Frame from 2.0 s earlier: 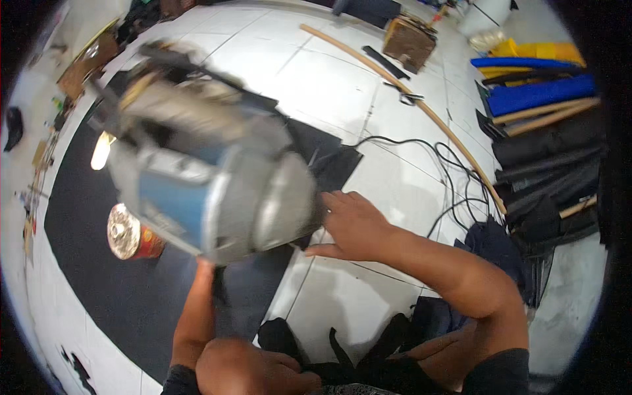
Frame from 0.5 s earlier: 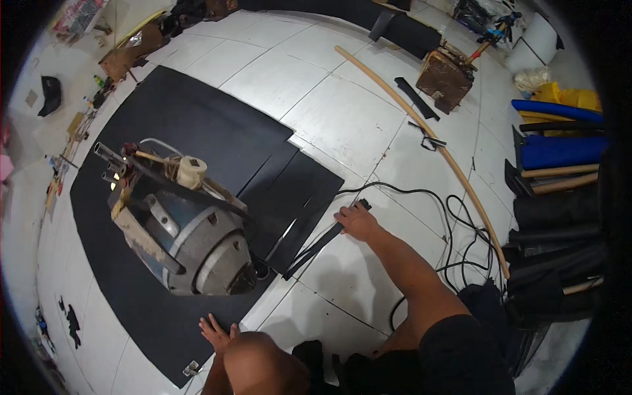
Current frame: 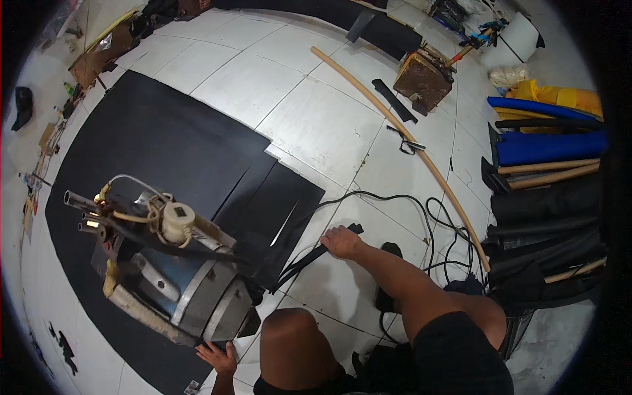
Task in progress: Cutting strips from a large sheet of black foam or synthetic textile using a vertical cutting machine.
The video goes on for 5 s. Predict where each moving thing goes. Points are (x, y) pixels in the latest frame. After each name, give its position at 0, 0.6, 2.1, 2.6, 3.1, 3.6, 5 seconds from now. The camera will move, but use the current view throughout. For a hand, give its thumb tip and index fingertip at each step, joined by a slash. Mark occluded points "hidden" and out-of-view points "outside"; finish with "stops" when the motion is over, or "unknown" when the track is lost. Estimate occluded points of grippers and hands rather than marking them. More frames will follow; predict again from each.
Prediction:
bunch of thin black offcuts: (314, 255) (381, 159) (355, 106) stops
black fabric strip: (294, 232) (294, 232) (295, 236) (298, 233) (268, 218) (268, 218) (307, 212)
black fabric strip: (276, 217) (276, 217) (276, 217) (276, 217) (271, 220) (267, 223) (299, 225)
black fabric strip: (259, 202) (259, 202) (259, 202) (259, 202) (259, 202) (259, 202) (254, 215)
left hand: (227, 344)/(203, 337) (239, 343)/(221, 334) (272, 278)/(257, 292) (276, 276)/(263, 283) (242, 267)/(235, 273) (243, 269)/(238, 278) (232, 256)/(221, 269)
right hand: (327, 244)/(327, 241) (390, 137)/(388, 133) (319, 201)/(315, 193) (318, 198)/(315, 189) (290, 187)/(289, 171) (290, 191)/(298, 178) (274, 184)/(280, 168)

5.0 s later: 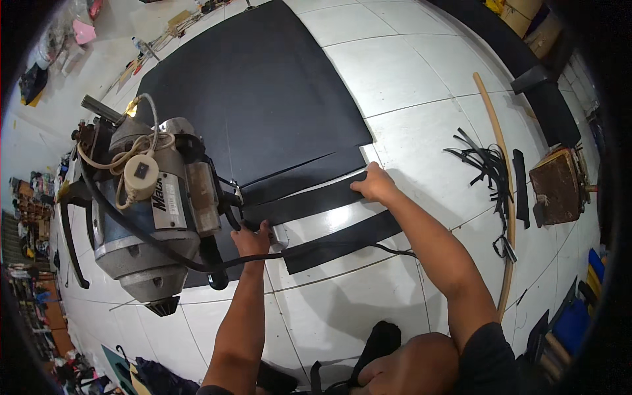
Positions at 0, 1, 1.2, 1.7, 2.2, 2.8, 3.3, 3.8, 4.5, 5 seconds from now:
black fabric strip: (304, 203) (330, 205) (351, 223) (352, 238) (349, 241) (352, 260) stops
black fabric strip: (304, 176) (304, 176) (304, 176) (304, 176) (305, 177) (311, 181) (373, 187) (417, 187) (392, 217) (365, 236)
left hand: (266, 223)/(248, 225) (278, 221)/(266, 220) (290, 241)/(282, 240) (305, 255)/(293, 253) (302, 258)/(284, 252) (295, 271)/(280, 265) (380, 228)/(362, 203) (371, 206)/(366, 169) (334, 244)/(331, 210) (319, 272)/(306, 232)
right hand: (353, 187)/(372, 175) (382, 185)/(391, 169) (401, 196)/(407, 182) (406, 212)/(415, 196) (345, 163)/(366, 155) (351, 165)/(365, 159) (401, 191)/(407, 174) (449, 182)/(453, 167) (430, 199)/(435, 184) (404, 220)/(418, 202)

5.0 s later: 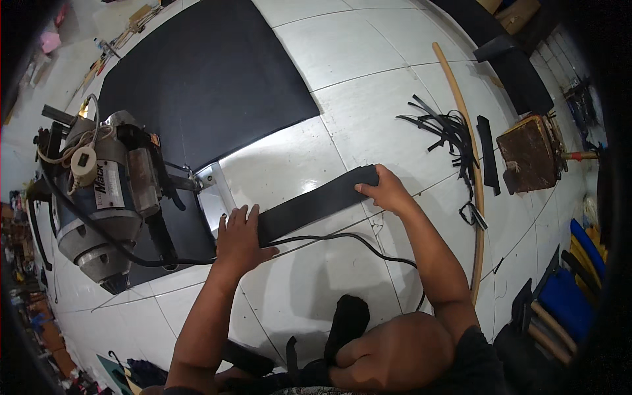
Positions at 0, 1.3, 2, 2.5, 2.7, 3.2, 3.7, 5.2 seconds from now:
black fabric strip: (311, 206) (346, 246) (335, 232) (336, 209) (334, 209) (330, 214) (329, 219) (316, 216)
left hand: (272, 247)/(254, 208) (289, 198)/(318, 210) (338, 247)/(344, 225) (318, 246)/(317, 240) (310, 243)/(311, 241) (307, 247)/(308, 245) (304, 247)/(304, 254) (294, 237)/(287, 220)
right hand: (355, 189)/(371, 171) (378, 229)/(383, 210) (341, 192)/(350, 183) (353, 173)/(355, 162) (357, 172)/(357, 165) (353, 183)/(356, 172) (353, 183)/(355, 180) (352, 192)/(361, 186)

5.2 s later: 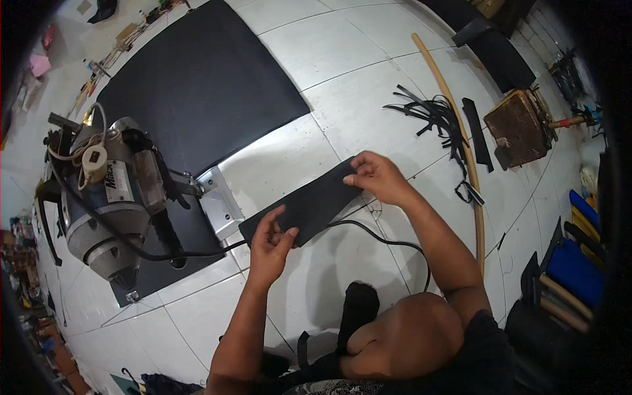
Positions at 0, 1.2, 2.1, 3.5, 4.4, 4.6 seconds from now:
black fabric strip: (314, 205) (310, 195) (299, 205) (215, 289) (185, 297) (185, 296)
left hand: (295, 227)/(287, 212) (284, 231)/(266, 201) (257, 228)/(259, 237) (174, 304)/(179, 302) (191, 307)/(202, 308) (186, 296)/(186, 294)
right hand: (346, 179)/(354, 173) (350, 169)/(362, 154) (354, 162)/(361, 166) (248, 278)/(258, 276) (211, 278)/(227, 284) (220, 269)/(233, 260)

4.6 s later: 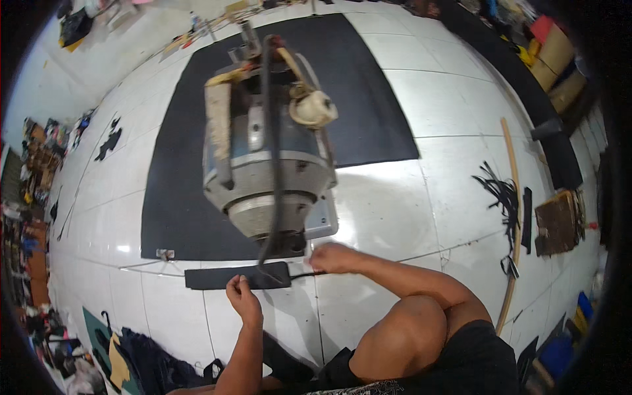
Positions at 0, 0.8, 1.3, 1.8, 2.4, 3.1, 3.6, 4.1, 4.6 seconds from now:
blue and silver vertical cutting machine: (269, 148) (281, 145) (425, 152) (523, 164) (505, 136) (495, 103) (481, 76) (462, 49) (443, 35)
black power cord: (272, 272) (320, 274) (446, 288) (473, 297) (470, 237) stops
left hand: (241, 278)/(239, 276) (337, 292)/(337, 271) (430, 308)/(440, 285) (463, 291)/(474, 274) (331, 203)/(320, 187) (340, 153)/(321, 139) unknown
right hand: (303, 265)/(312, 261) (284, 205)/(288, 209) (443, 185)/(421, 179) (505, 214)/(506, 203) (488, 177)/(494, 168) (479, 142)/(488, 139) (469, 112)/(479, 112) (450, 78)/(459, 79) (434, 60)/(444, 63)

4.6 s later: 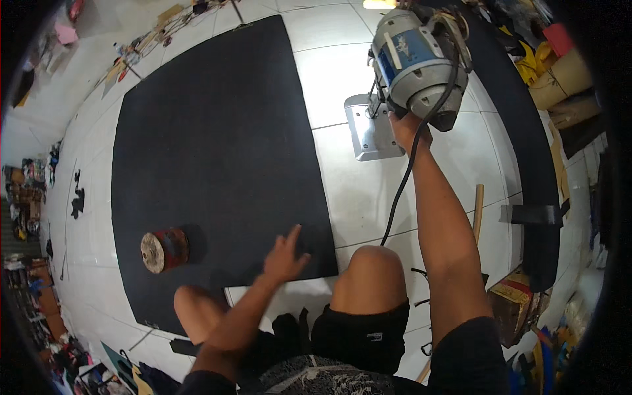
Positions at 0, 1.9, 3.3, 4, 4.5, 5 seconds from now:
blue and silver vertical cutting machine: (413, 74) (399, 54) (407, 61) stops
black power cord: (398, 197) (398, 197) (385, 236) (403, 205) stops
right hand: (392, 112)/(409, 109) (385, 98)/(397, 101) (366, 261)/(378, 255) (325, 248)/(325, 228) (318, 241)/(319, 220) (289, 151)/(299, 135)

